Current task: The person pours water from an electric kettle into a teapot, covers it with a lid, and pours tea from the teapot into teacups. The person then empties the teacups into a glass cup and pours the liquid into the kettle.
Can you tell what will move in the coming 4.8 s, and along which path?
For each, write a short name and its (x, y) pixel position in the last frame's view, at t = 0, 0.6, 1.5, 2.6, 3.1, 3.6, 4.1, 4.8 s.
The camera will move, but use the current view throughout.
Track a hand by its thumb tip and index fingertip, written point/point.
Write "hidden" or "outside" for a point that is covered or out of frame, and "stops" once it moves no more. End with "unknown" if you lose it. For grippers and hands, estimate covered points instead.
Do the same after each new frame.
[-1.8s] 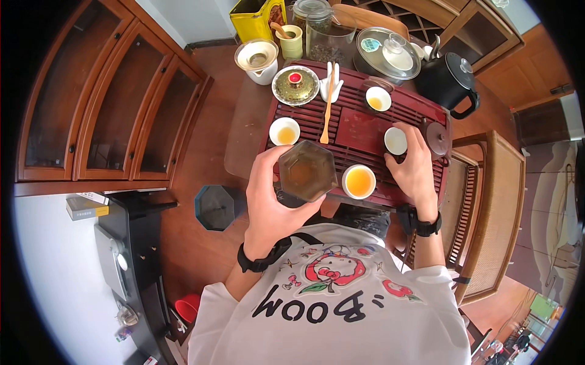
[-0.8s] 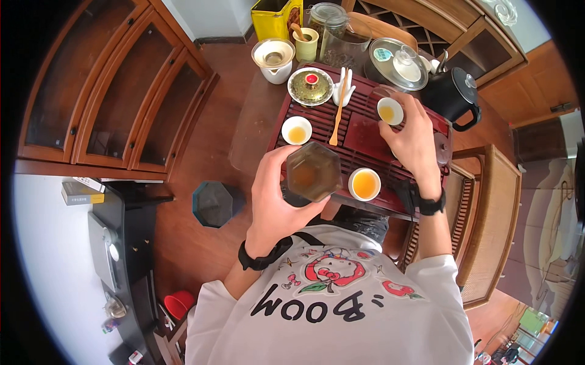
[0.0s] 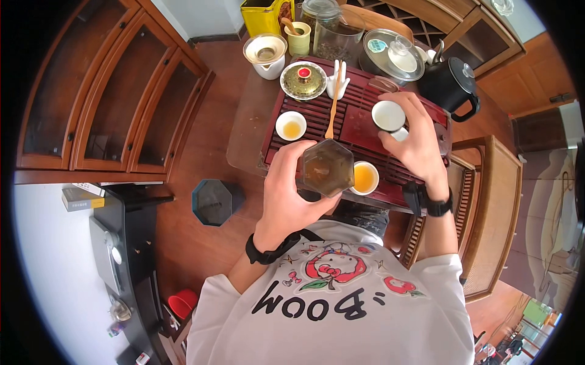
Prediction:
faceted smoky glass cup: (326, 169) (297, 171) (275, 175) (287, 171) (298, 170) (311, 178) (307, 180) (311, 173)
small white teacup: (291, 126) (291, 126) (296, 160) (358, 127) stops
larger white teacup: (364, 178) (364, 178) (364, 178) (364, 178) (360, 178) (351, 178) (332, 181) (375, 156)
left hand: (334, 189)/(315, 142) (309, 191)/(282, 146) (297, 188)/(266, 149) (301, 188)/(273, 147) (310, 189)/(285, 147) (323, 195)/(303, 153) (325, 197)/(306, 154) (319, 190)/(299, 149)
right hand: (385, 133)/(384, 100) (369, 128)/(369, 94) (304, 174)/(277, 142) (370, 154)/(357, 119) (362, 196)/(352, 161) (353, 197)/(341, 151) (344, 196)/(321, 157) (372, 171)/(376, 137)

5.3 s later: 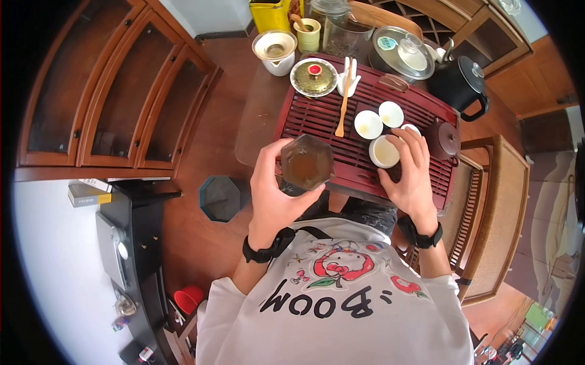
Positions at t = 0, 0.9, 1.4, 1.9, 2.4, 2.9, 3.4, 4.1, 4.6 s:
faceted smoky glass cup: (306, 164) (252, 124) (256, 125) stops
left hand: (318, 183)/(293, 141) (265, 136)/(238, 109) (267, 139)/(241, 109) (255, 161)/(233, 140) (298, 162)/(289, 167) (316, 146)/(308, 154) (316, 145)/(311, 152) stops
right hand: (386, 169)/(390, 138) (417, 185)/(419, 173) (417, 186)/(417, 179) (439, 192)/(438, 184) stops

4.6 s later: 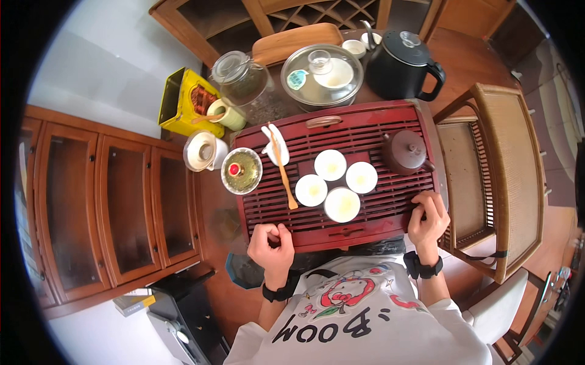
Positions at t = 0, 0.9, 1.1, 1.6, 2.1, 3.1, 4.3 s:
right hand: (422, 204)/(416, 200) (421, 205)/(417, 202) (423, 205)/(418, 203) (460, 99)/(457, 89) (426, 65)/(427, 69) (431, 60)/(432, 70) (433, 58)/(429, 70)

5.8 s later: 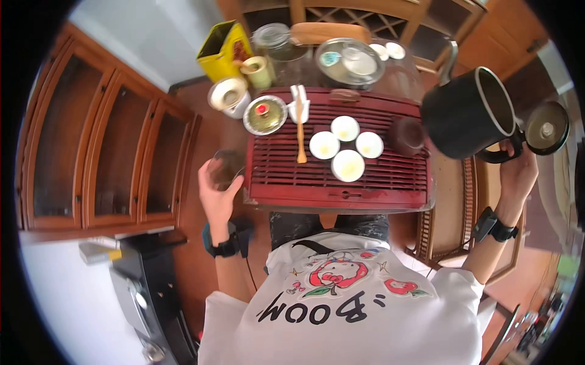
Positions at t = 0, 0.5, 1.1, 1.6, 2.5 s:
faceted smoky glass cup: (227, 170) (325, 165) (455, 201) (385, 118) (219, 165)
black electric kettle: (466, 114) (426, 191) (425, 222) (445, 169) (420, 66)
left hand: (240, 176)/(213, 158) (353, 205)/(301, 107) (428, 195)/(480, 194) (417, 181)/(380, 36) (227, 169)/(199, 153)
right hand: (524, 142)/(518, 131) (473, 222)/(476, 202) (469, 230)/(465, 217) (511, 199)/(505, 178) (455, 64)/(450, 69)

